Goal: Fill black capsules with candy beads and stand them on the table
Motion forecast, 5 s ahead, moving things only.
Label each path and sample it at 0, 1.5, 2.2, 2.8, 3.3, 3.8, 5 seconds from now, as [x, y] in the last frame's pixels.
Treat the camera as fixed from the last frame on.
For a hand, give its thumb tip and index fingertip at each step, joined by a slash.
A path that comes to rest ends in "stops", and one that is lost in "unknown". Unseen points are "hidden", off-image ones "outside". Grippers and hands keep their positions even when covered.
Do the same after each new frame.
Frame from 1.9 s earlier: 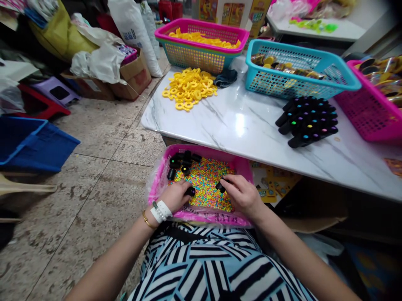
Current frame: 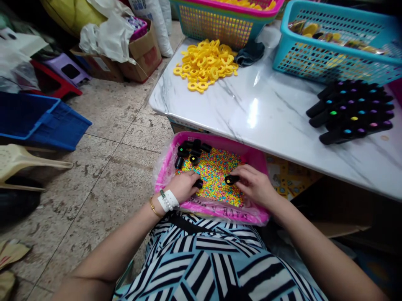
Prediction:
black capsule with yellow dot: [231, 180] [358, 147] stops
black capsule with purple dot: [198, 184] [218, 180] [210, 186] [283, 168] [382, 137] stops
black capsule with yellow dot: [194, 159] [194, 159] [194, 156] [193, 174] [206, 180] [223, 182] [217, 184]
black capsule with purple dot: [179, 162] [179, 162] [179, 162] [179, 162] [179, 162] [179, 162] [187, 179]
left hand: [197, 189]/[199, 182] [223, 189]/[222, 178] [194, 163]/[195, 155] [195, 176]/[199, 170] [207, 182]/[211, 175] [203, 187]/[209, 172] [192, 182]/[190, 178]
right hand: [237, 181]/[230, 177] [265, 186]/[269, 168] [214, 191]/[207, 187] [282, 178]/[287, 166] [373, 160]/outside [224, 183]/[216, 176] [222, 184]/[217, 182]

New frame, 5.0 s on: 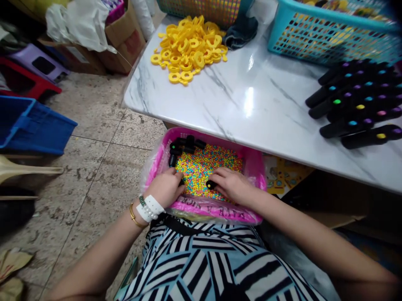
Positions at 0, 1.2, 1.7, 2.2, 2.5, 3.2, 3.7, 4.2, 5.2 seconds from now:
black capsule with yellow dot: [212, 184] [318, 172] [375, 150] stops
black capsule with purple dot: [180, 181] [183, 183] [203, 183] [210, 181] [202, 190] [197, 190] [218, 182] [224, 184] [321, 138]
black capsule with blue dot: [173, 160] [173, 160] [173, 160] [173, 160] [170, 158] [179, 173] [193, 179] [198, 184] [211, 185]
left hand: [184, 185]/[182, 180] [186, 186]/[189, 177] [206, 190]/[206, 179] [198, 183]/[194, 165] [177, 164]/[173, 158] [180, 178]/[179, 170] [193, 186]/[195, 177] [196, 190]/[199, 182] [210, 194]/[209, 184]
right hand: [216, 185]/[210, 183] [310, 179]/[326, 168] [360, 174]/[389, 166] [214, 183]/[210, 179] [208, 189]/[204, 189] [201, 194]/[199, 193] [223, 187]/[218, 181] [230, 186]/[223, 180] [226, 194]/[219, 175]

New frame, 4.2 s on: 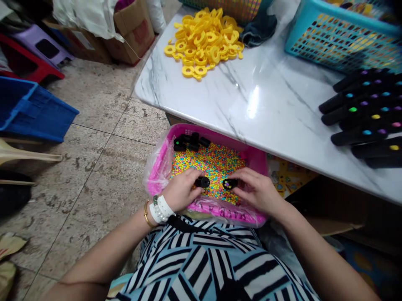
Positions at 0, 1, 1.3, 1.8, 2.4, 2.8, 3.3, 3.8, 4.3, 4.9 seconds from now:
black capsule with purple dot: [230, 183] [334, 144] stops
black capsule with blue dot: [202, 181] [217, 184] [213, 193] [205, 167] [218, 175] [228, 174] [234, 180] [270, 182] [271, 184] [353, 153]
black capsule with green dot: [179, 145] [179, 145] [179, 145] [181, 148] [184, 151] [194, 175] [198, 182] [199, 182] [197, 183] [201, 179]
left hand: [200, 188]/[204, 179] [216, 193]/[214, 182] [215, 193]/[211, 182] [184, 148]/[183, 142] [185, 156]/[184, 147] [196, 180]/[194, 172] [201, 188]/[198, 179] [199, 188]/[201, 181] [198, 188]/[200, 180] [203, 183]/[203, 176]
right hand: [235, 186]/[229, 179] [232, 194]/[227, 174] [217, 197]/[205, 180] [209, 169]/[206, 170] [219, 184]/[217, 173] [236, 177]/[227, 169] [234, 187]/[232, 176] [282, 189]/[281, 174] [267, 192]/[273, 178] [355, 163]/[356, 172]

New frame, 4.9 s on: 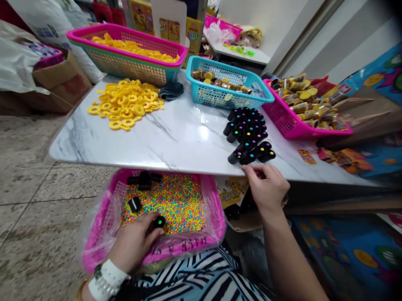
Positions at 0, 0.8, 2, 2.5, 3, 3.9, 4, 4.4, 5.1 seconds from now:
black capsule with green dot: [159, 222] [178, 207] [264, 170] [259, 166] stops
black capsule with blue dot: [134, 204] [132, 206] [164, 215] [171, 226] [172, 230] [173, 219] [171, 222] [169, 227] [170, 236]
left hand: [160, 225]/[162, 216] [139, 208]/[130, 202] [166, 219]/[164, 213] [173, 232]/[171, 220] [161, 225]/[160, 223] [174, 228]/[173, 207] [173, 231]/[172, 211] [170, 232]/[172, 218] [164, 274]/[164, 255]
right hand: [251, 168]/[255, 173] [183, 211]/[173, 210] [257, 174]/[271, 166] [187, 230]/[177, 218] [177, 233]/[167, 234] [176, 218]/[179, 210] [176, 219]/[178, 209] [171, 238]/[170, 227] [172, 239]/[163, 232]

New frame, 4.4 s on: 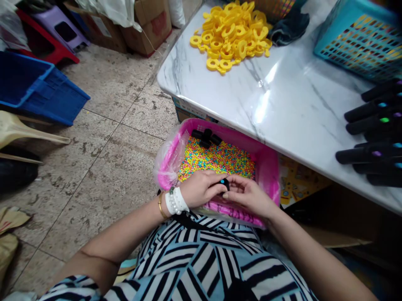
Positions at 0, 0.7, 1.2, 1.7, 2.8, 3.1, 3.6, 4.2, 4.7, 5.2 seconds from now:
black capsule with blue dot: [224, 185] [222, 193] [227, 181] [217, 185] [314, 130] [351, 131] stops
black capsule with blue dot: hidden hidden hidden hidden hidden hidden [218, 138] [215, 166] [210, 169] [218, 178]
black capsule with blue dot: [205, 144] [205, 144] [205, 144] [205, 144] [205, 144] [205, 144] [205, 144] [200, 154] [193, 167] [196, 169]
left hand: [226, 190]/[228, 179] [211, 217]/[211, 204] [214, 202]/[217, 190] [212, 206]/[207, 206] [317, 141]/[320, 128] [339, 142]/[348, 117] [192, 148]/[196, 139] [200, 156]/[198, 152] [198, 171]/[190, 165] [197, 175]/[197, 167]
right hand: [226, 195]/[223, 186] [223, 196]/[216, 186] [230, 188]/[223, 178] [220, 190]/[218, 189] [275, 194]/[274, 190] [270, 197]/[267, 191] [228, 155]/[223, 151] [221, 167]/[214, 158] [213, 174]/[207, 171] [223, 182]/[215, 174]

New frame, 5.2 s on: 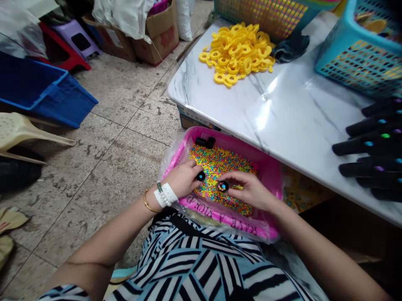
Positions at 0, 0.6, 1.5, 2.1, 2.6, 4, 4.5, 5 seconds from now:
black capsule with blue dot: [223, 186] [310, 145] [306, 145] stops
black capsule with blue dot: [200, 176] [204, 175] [208, 182] [210, 187] [216, 189] [243, 187] [246, 185] [258, 183]
left hand: [201, 182]/[202, 173] [205, 181]/[205, 175] [204, 181]/[201, 169] [204, 180]/[203, 170] [206, 181]/[204, 172] [225, 196]/[224, 185] [233, 200]/[233, 186] [257, 194]/[260, 178]
right hand: [227, 190]/[220, 181] [301, 155]/[316, 148] [213, 185]/[208, 181] [215, 188]/[210, 187] [220, 194]/[216, 192] [250, 191]/[244, 183] [253, 191]/[247, 183] [255, 190]/[259, 180]

